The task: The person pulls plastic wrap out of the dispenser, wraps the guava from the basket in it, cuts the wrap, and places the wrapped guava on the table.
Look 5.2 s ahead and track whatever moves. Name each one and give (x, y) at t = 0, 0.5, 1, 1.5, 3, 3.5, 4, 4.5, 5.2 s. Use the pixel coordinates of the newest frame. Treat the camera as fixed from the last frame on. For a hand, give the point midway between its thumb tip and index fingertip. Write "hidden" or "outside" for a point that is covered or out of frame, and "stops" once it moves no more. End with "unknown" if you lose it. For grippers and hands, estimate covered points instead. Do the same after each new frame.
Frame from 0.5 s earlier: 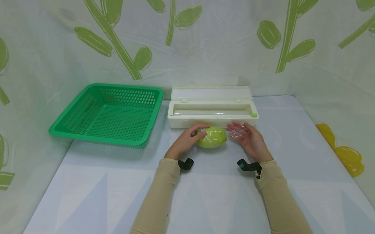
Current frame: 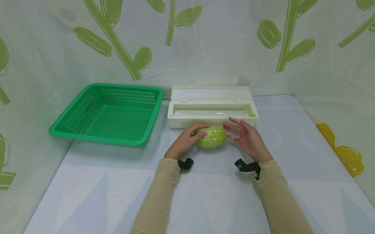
right hand: (234, 119) (232, 117) (225, 119) (227, 117) (221, 124) (216, 127) (213, 129) stops

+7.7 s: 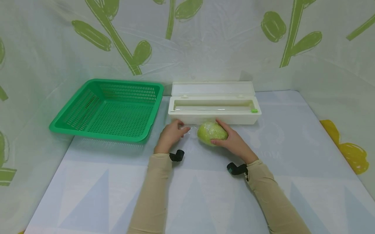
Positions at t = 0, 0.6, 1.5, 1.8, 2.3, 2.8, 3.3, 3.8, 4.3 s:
left hand: (185, 127) (186, 131) (193, 131) (194, 132) (197, 132) (198, 135) (192, 126) (198, 128) (206, 124)

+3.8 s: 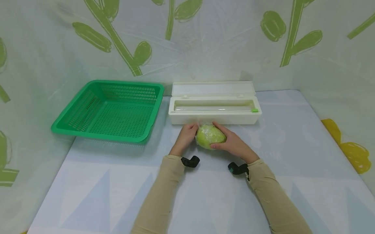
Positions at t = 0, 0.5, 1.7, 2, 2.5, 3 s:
left hand: (198, 128) (207, 124) (214, 131) (211, 130) (212, 134) unknown

